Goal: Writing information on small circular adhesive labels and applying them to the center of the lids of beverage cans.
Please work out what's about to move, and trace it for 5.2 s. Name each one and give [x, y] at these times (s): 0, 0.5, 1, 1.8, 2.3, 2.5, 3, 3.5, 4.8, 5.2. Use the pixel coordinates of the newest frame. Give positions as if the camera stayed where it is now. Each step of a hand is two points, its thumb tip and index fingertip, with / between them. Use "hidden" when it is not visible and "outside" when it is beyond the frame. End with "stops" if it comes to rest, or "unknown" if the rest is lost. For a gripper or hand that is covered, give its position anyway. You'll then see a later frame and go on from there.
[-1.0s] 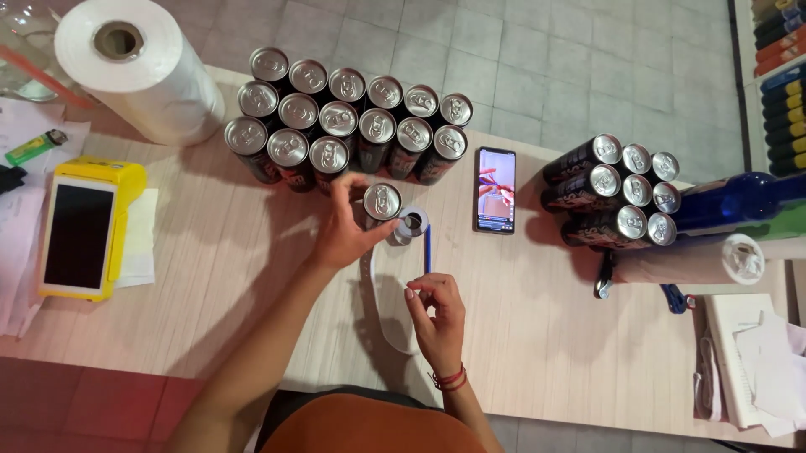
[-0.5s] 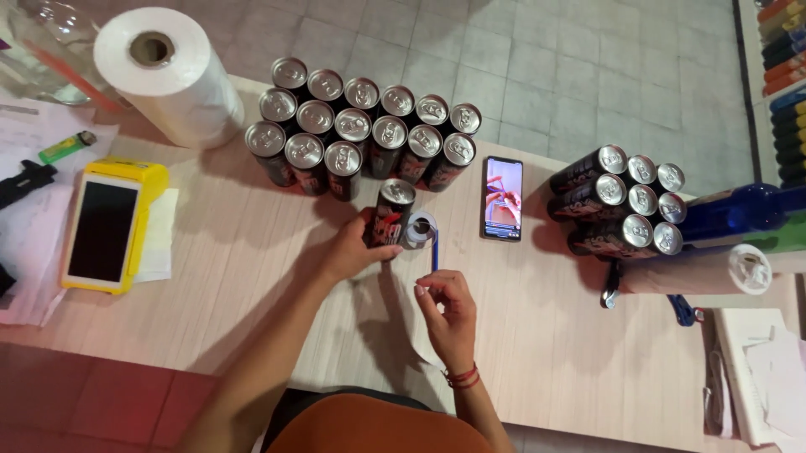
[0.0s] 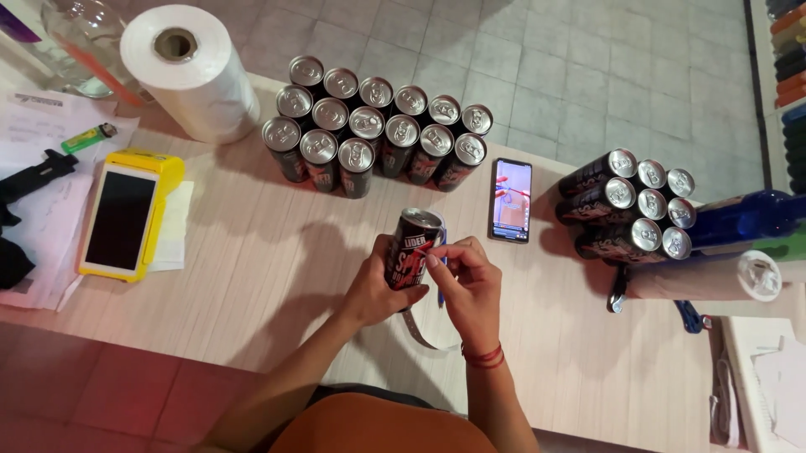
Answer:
black beverage can: [411, 248] [411, 249] [416, 247] [421, 249] [433, 265] [450, 292] [588, 244] [592, 234] stops
left hand: [425, 292]/[402, 254] [425, 291]/[401, 254] [431, 285]/[405, 252] [432, 298]/[409, 261] [438, 304]/[424, 266] [440, 329]/[439, 281] [428, 287]/[430, 269] [380, 292]/[381, 287] [409, 276]/[406, 280] [412, 279]/[408, 281]
right hand: [425, 259]/[428, 254] [424, 259]/[428, 255] [419, 254]/[438, 250] [419, 253]/[455, 238] [429, 275]/[468, 229] [445, 305]/[471, 261] [576, 257]/[612, 230] [585, 239]/[622, 222] [420, 304]/[415, 304] [413, 323]/[413, 323]

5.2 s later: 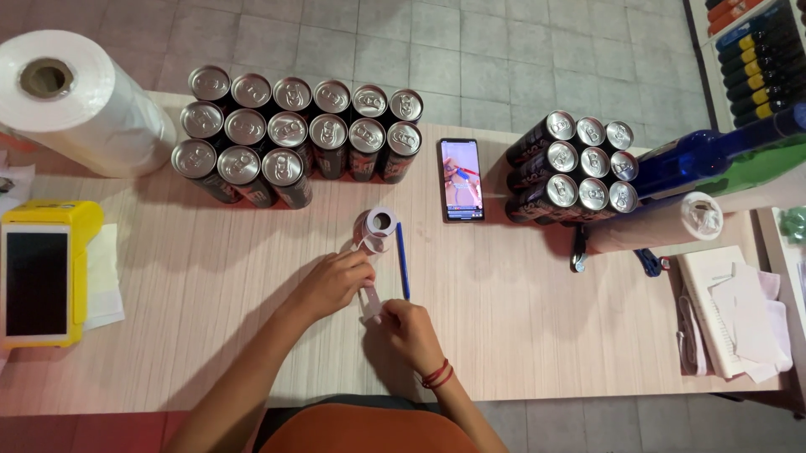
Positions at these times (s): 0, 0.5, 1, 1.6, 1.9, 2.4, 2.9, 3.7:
blue pen: [403, 260] [403, 260] [403, 260] [403, 260] [399, 248] [420, 314] [402, 285] [396, 276]
left hand: [372, 280]/[368, 283] [376, 277]/[371, 272] [375, 269]/[365, 252] [373, 265]/[368, 229] [382, 262]/[364, 208] [383, 258]/[362, 198] stops
right hand: [383, 322]/[383, 323] [385, 324]/[404, 341] [406, 340]/[418, 357] [398, 295]/[416, 295] [405, 274]/[411, 280] [402, 290]/[410, 292] [382, 274]/[387, 278] [380, 270]/[384, 275]

